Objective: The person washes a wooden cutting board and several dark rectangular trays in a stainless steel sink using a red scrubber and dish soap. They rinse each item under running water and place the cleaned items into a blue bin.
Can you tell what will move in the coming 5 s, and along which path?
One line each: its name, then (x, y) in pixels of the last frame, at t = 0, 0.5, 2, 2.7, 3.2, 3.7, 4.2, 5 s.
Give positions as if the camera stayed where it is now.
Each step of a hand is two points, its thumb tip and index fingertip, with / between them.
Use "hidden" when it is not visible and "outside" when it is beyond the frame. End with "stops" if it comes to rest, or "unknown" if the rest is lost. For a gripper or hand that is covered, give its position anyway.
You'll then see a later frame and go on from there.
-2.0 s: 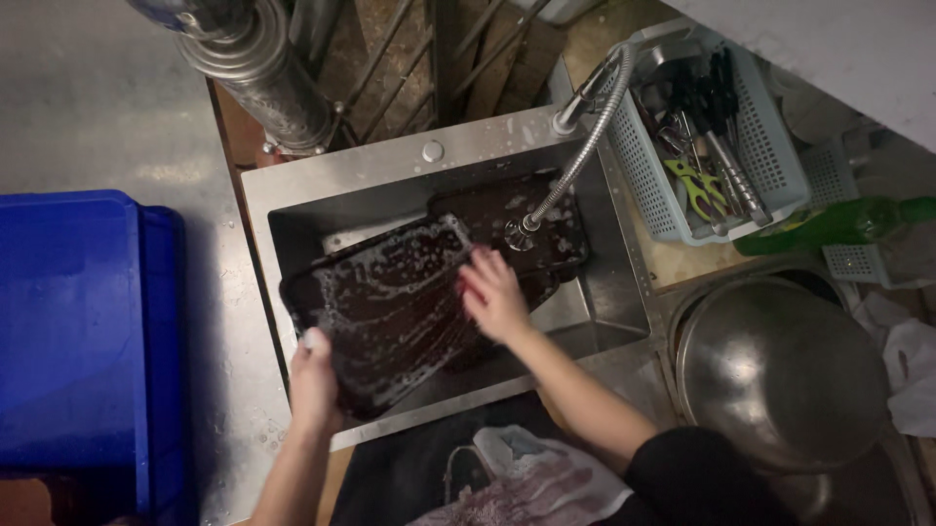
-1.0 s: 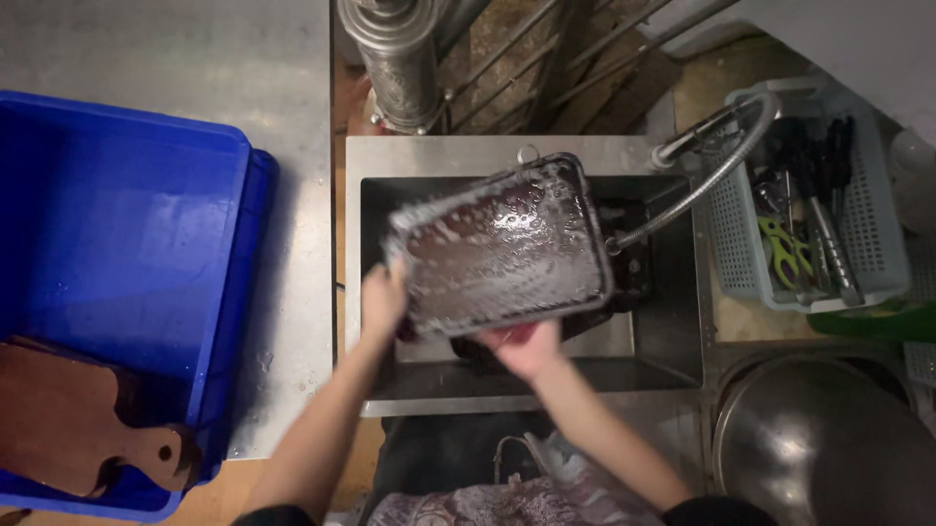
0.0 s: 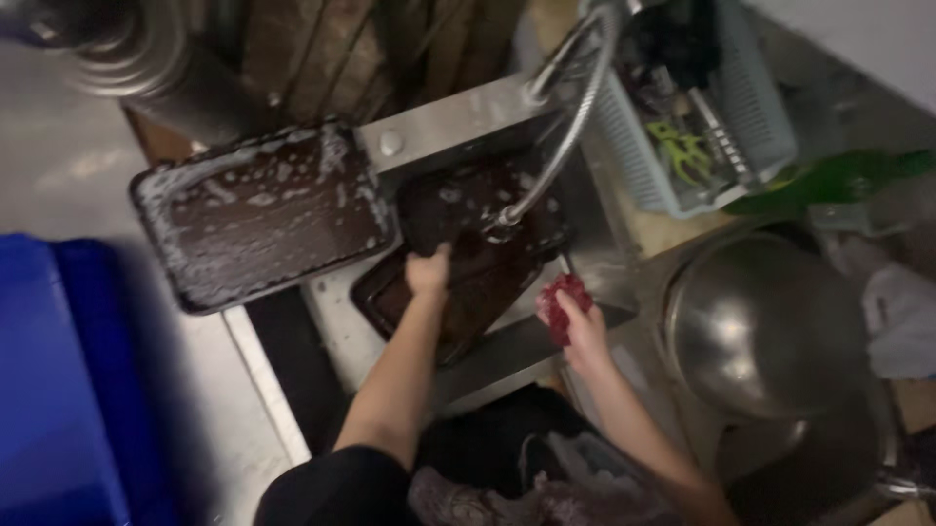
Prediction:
dark rectangular tray: (475, 212) (507, 263) (371, 222) (249, 212) stops
dark rectangular tray: (456, 300) (456, 300) (456, 300) (463, 269) (466, 272) (434, 301) (363, 266) (358, 316)
red mesh scrubber: (563, 305) (435, 276) (491, 267) (548, 264) (546, 300) (387, 313) (387, 322) (464, 236)
left hand: (448, 238)/(419, 246) (463, 330)/(437, 282) (298, 287)/(308, 289) (410, 296)/(385, 276) (444, 307)/(424, 280) (381, 343)/(377, 321) (275, 334)/(306, 321) (219, 350)/(264, 333)
right hand: (562, 293)/(553, 284) (440, 276)/(429, 252) (496, 210)/(461, 204) (560, 238)/(531, 240) (561, 277)/(535, 276) (405, 300)/(395, 269) (412, 335)/(385, 323) (476, 205)/(457, 190)

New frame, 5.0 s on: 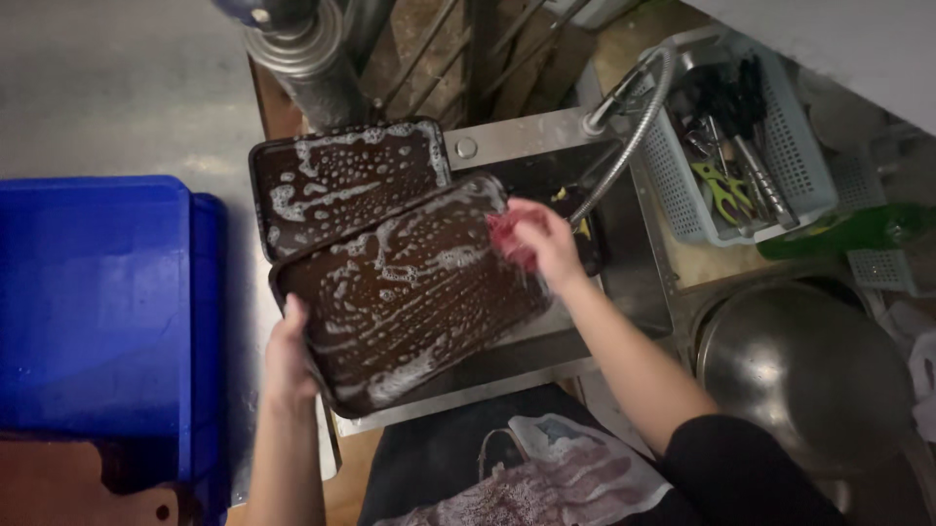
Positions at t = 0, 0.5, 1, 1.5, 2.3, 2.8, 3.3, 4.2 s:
dark rectangular tray: (409, 292) (419, 232) (350, 186) stops
dark rectangular tray: (582, 234) (582, 234) (582, 234) (515, 235) (497, 281) (468, 268) (437, 282) (491, 233)
red mesh scrubber: (513, 237) (539, 258) (561, 276) (634, 322) (481, 247) (367, 283) (440, 204) hidden
left hand: (292, 298)/(328, 295) (306, 240)/(325, 256) (259, 178)/(236, 164) (484, 248)/(466, 263) (454, 329)/(443, 313) (394, 325)/(404, 313) (369, 319)/(379, 309) (380, 280)/(393, 276)
right hand: (528, 209)/(513, 197) (528, 229)/(490, 224) (582, 260)/(548, 258) (656, 306)/(626, 299) (484, 240)/(492, 227) (378, 298)/(363, 263) (440, 211)/(434, 187) (453, 268)/(415, 270)

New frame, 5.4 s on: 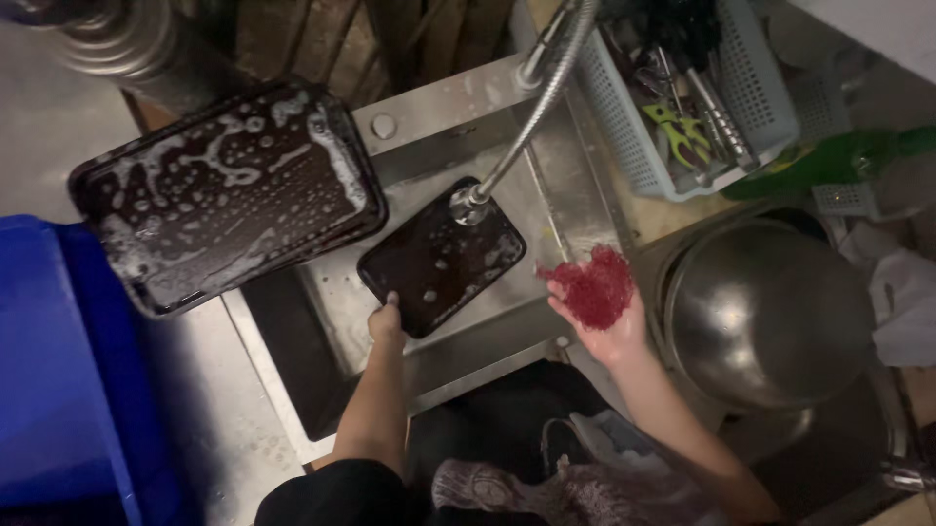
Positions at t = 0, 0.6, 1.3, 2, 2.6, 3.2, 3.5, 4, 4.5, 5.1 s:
dark rectangular tray: (442, 257) (454, 255) (421, 298) (422, 293) (372, 294) (481, 192) (339, 221) (255, 192) (251, 209) (223, 216)
red mesh scrubber: (594, 288) (550, 281) (477, 232) (364, 289) (366, 334) (479, 269) (527, 241) (606, 151) (442, 97) (448, 95)
left hand: (392, 281)/(396, 290) (422, 268)/(424, 262) (385, 317)/(382, 298) (352, 309)/(366, 294) (305, 335)/(319, 311) (352, 277)/(380, 271) (217, 257)/(235, 268) (159, 233)/(126, 226) (146, 253)/(121, 245) (98, 257)/(111, 281)
right hand: (623, 268)/(584, 264) (558, 249)/(530, 258) (486, 193)/(464, 203) (386, 341)/(365, 308) (399, 338)/(386, 304) (442, 236)/(412, 237) (560, 201)/(520, 199) (637, 116)/(612, 124) (472, 104)/(461, 66) (613, 7)/(601, 14)

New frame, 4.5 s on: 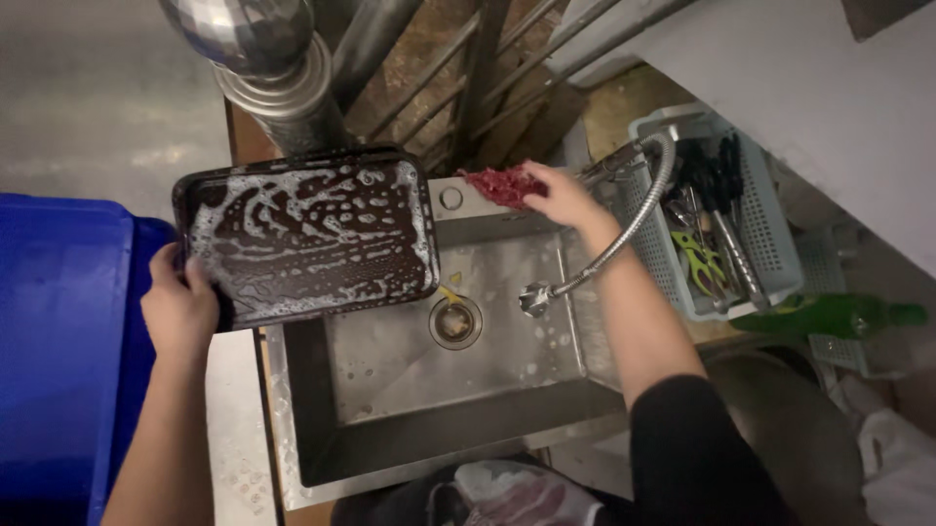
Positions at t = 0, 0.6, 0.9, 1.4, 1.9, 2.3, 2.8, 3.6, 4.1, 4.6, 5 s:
dark rectangular tray: (307, 241) (279, 241) (277, 255) (250, 445) (450, 357) (479, 341) (449, 354) (475, 314) (475, 323) (453, 330) (481, 325)
left hand: (198, 259)/(177, 246) (154, 253)/(152, 277) (171, 305)/(177, 299) outside/(119, 523) (398, 409)/(389, 376) (431, 396)/(429, 366) (386, 391)/(389, 374) (437, 351)/(434, 323) (423, 348)/(429, 337) (401, 351)/(405, 341) (426, 334)/(432, 330)
right hand: (522, 195)/(520, 163) (656, 147)/(646, 151) (642, 167)/(632, 161) (508, 302)/(515, 281) (471, 353)/(470, 323) (435, 313)/(469, 279) (512, 313)/(518, 319) (542, 274)/(549, 287) (428, 313)/(456, 281) (455, 311)/(484, 282) (558, 307)/(555, 325)

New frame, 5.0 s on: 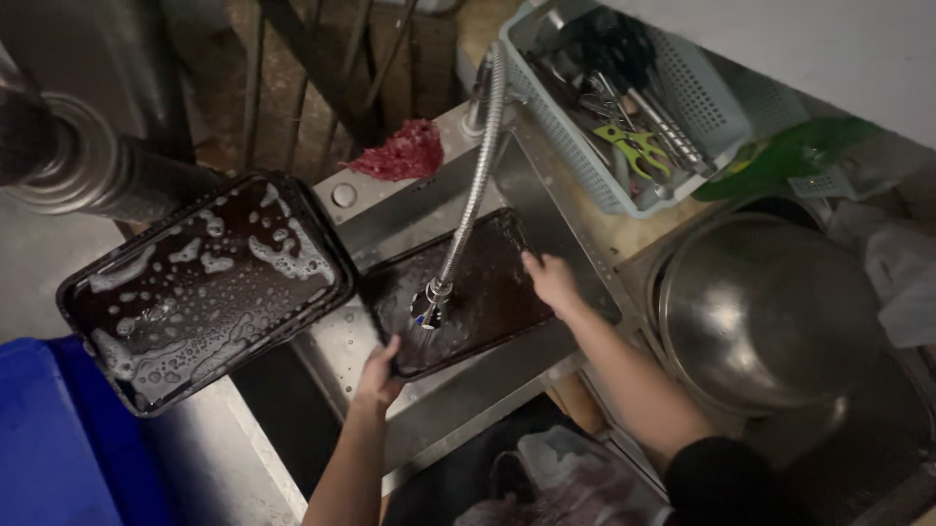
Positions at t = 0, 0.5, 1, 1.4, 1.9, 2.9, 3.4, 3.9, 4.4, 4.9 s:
dark rectangular tray: (453, 295) (479, 296) (449, 305) (425, 299) (447, 299) (394, 362) (439, 308) (466, 287) (419, 320) (412, 327)
left hand: (402, 326)/(410, 319) (399, 310)/(425, 316) (390, 327)/(397, 316) (392, 338)/(393, 325) (414, 313)/(414, 304) (450, 376)/(421, 342) (456, 308)/(431, 276) (388, 300)/(391, 290) (400, 363)/(382, 356) (370, 374)/(361, 364)
right hand: (521, 249)/(529, 265) (520, 237)/(537, 246) (497, 280)/(523, 238) (394, 300)/(413, 257) (447, 326)/(449, 308) (415, 336)/(412, 349) (486, 278)/(477, 279) (528, 253)/(513, 261) (455, 285)/(459, 254) (444, 269)/(455, 245)

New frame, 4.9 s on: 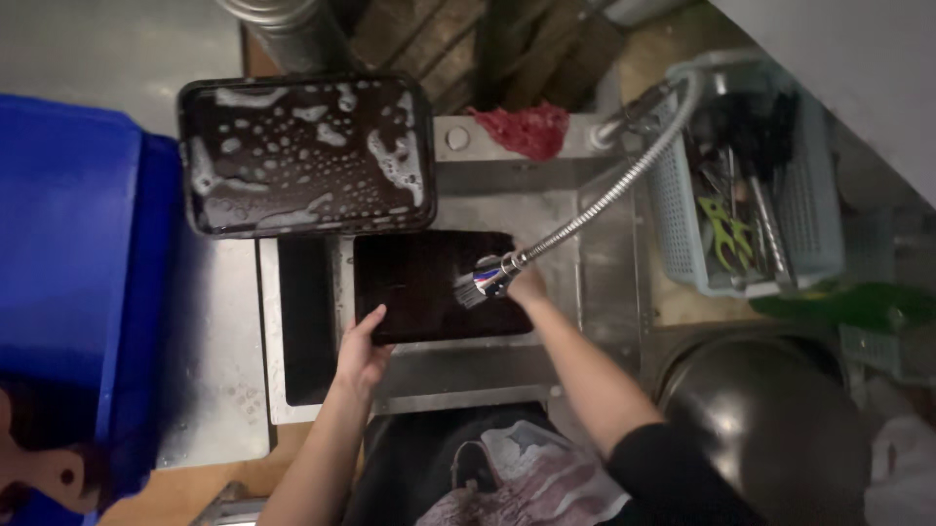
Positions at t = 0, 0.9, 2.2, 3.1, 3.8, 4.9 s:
dark rectangular tray: (304, 155) (304, 155) (304, 155) (304, 155) (304, 159) (453, 289)
dark rectangular tray: (442, 286) (514, 287) (418, 287) outside outside outside
left hand: (383, 308)/(377, 295) (465, 294)/(491, 299) (368, 350)/(383, 318) (9, 457)/outside (235, 170)/(250, 196) (376, 306)/(375, 298)
right hand: (491, 252)/(510, 236) (464, 338)/(463, 305) (529, 287)/(547, 252) (491, 273)/(488, 270) (492, 269)/(489, 263) (525, 251)/(518, 253)

